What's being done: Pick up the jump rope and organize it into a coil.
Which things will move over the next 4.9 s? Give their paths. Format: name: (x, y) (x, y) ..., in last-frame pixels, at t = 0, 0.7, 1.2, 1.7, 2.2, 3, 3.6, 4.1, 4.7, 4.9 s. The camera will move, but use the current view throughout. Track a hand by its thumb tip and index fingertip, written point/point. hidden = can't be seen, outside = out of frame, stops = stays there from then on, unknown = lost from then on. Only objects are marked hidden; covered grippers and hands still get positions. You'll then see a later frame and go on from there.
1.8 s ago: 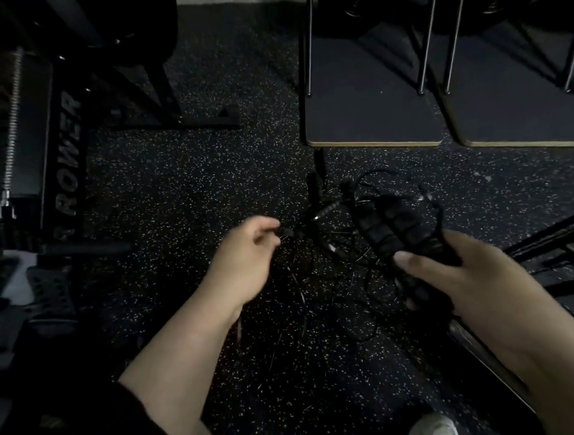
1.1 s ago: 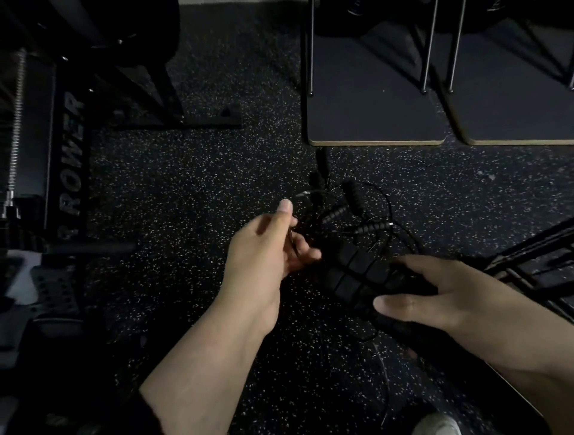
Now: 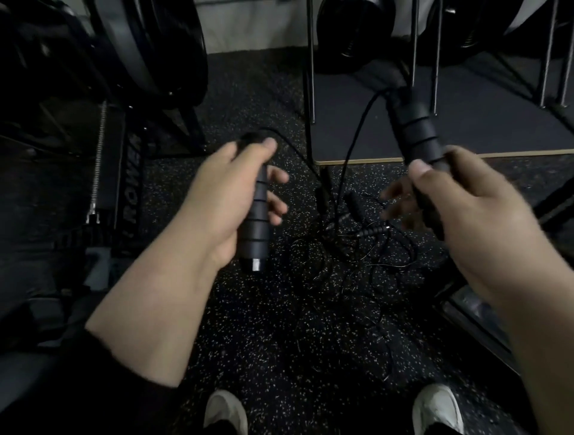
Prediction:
black jump rope with foam handles: (334, 193) hidden (316, 19) (313, 174) (322, 168) (332, 157) (320, 176) (334, 142) (376, 216) (384, 219)
right hand: (411, 164)/(404, 165) (281, 326)/(361, 195) (337, 203)/(312, 238) (335, 3)/(324, 40) outside (341, 95)/(325, 143) (393, 159)/(370, 177) (467, 96)/(464, 95) (473, 133)/(470, 106) (466, 104)/(438, 76)

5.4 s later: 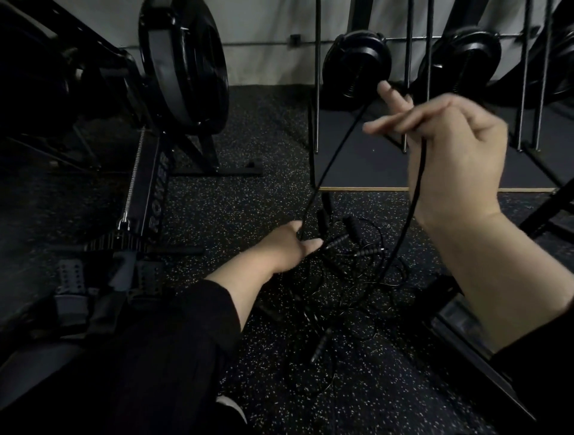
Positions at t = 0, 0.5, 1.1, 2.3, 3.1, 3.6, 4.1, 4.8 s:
black jump rope with foam handles: (359, 197) (364, 119) (355, 173) (338, 203) (328, 243) (320, 237) (321, 242) (315, 237)
left hand: (319, 238)/(301, 216) (321, 89)/(334, 92) (365, 129)/(381, 110) (328, 169)/(341, 169) (317, 245)/(325, 251) (276, 233)/(285, 234) (273, 236)/(281, 234) (290, 225)/(299, 226)
right hand: (412, 133)/(400, 130) (385, 187)/(402, 159) (338, 166)/(342, 164) (334, 202)/(328, 223) (330, 229)/(327, 233) (364, 217)/(356, 225) (379, 212)/(371, 215) (331, 242)/(366, 231)

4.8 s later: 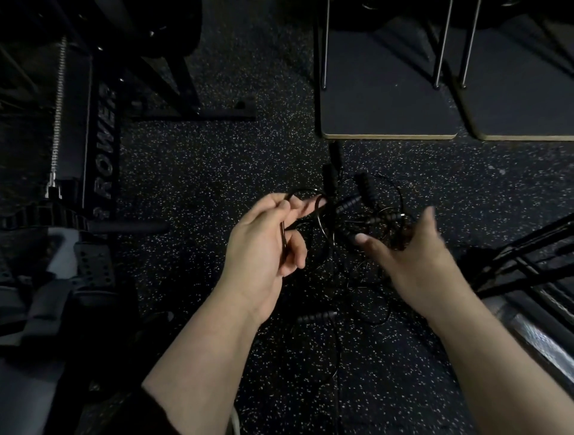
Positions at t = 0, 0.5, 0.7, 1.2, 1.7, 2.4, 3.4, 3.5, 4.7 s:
black jump rope with foam handles: (327, 224) (327, 220) (331, 220) (336, 222) (333, 227) (343, 228) (378, 265) (368, 260) (362, 227)
left hand: (285, 207)/(300, 209) (268, 205)/(284, 204) (225, 219)/(238, 210) (232, 207)/(248, 200) (268, 200)/(288, 197) (305, 248)/(314, 238) (333, 234)/(355, 214) (337, 237)/(356, 219) (297, 240)/(312, 237)
right hand: (355, 234)/(407, 210) (380, 202)/(364, 205) (441, 188)/(423, 189) (441, 195)/(431, 193) (353, 223)/(344, 227) (410, 184)/(389, 199) (370, 216)/(351, 218) (363, 222)/(356, 220) (428, 203)/(419, 200)

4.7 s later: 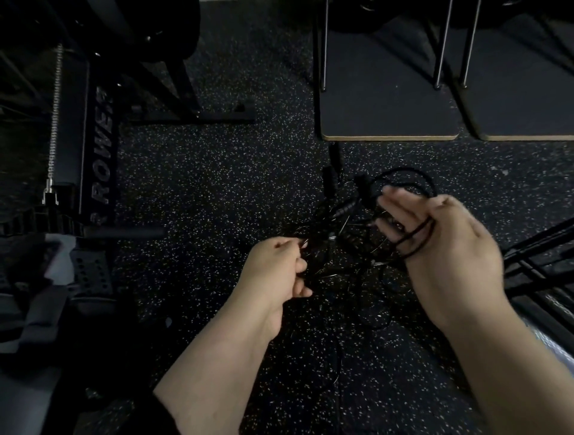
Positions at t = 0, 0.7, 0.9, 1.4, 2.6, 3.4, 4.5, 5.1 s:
black jump rope with foam handles: (359, 233) (383, 250) (382, 233) (385, 236) (385, 224) (357, 232) (369, 256) (335, 255)
left hand: (294, 247)/(308, 243) (338, 265)/(328, 281) (342, 276)/(318, 291) (279, 296)/(283, 273) (320, 220)/(333, 232) (258, 197)/(258, 216) (344, 204)/(368, 233) (322, 199)/(341, 204)
right hand: (426, 208)/(416, 206) (474, 178)/(431, 171) (462, 182)/(430, 188) (463, 199)/(465, 216) (474, 196)/(473, 227) (422, 194)/(394, 202) (385, 216)/(358, 241) (330, 248)/(322, 274)

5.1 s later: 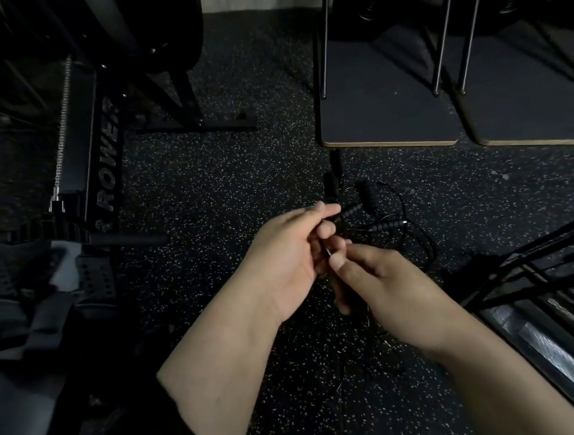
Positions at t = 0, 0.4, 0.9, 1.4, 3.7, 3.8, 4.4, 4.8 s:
black jump rope with foam handles: (336, 260) (360, 196) (401, 52) (384, 71) hidden hidden hidden (384, 167)
left hand: (323, 205)/(341, 210) (358, 208)/(371, 228) (305, 233)/(323, 257) (334, 123)/(381, 201) unknown
right hand: (331, 253)/(324, 279) (370, 146)/(346, 174) unknown

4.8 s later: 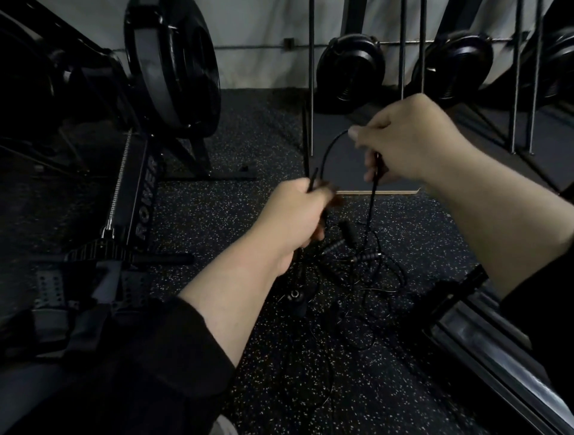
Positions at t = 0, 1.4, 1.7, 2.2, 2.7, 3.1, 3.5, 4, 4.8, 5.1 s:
black jump rope with foam handles: (332, 197) (348, 241) (342, 236) (328, 278) (323, 280) (315, 263) (327, 253) (322, 238) (320, 238) (335, 243)
left hand: (336, 186)/(340, 194) (343, 285)/(342, 286) (314, 258)/(324, 276) (307, 250)/(319, 251) (285, 240)/(292, 242) (275, 207)/(299, 212) (309, 216)/(326, 226) (324, 217)/(334, 222) (308, 212)/(324, 217) (331, 229)/(342, 228)
right hand: (355, 128)/(362, 151) (356, 157)/(333, 169) (371, 142)/(347, 156) (304, 265)/(311, 271) (325, 318)/(323, 298) (318, 280)/(316, 298) (328, 263)/(327, 279) (342, 272)/(343, 286) (344, 282)/(349, 296) (349, 264)/(343, 280)

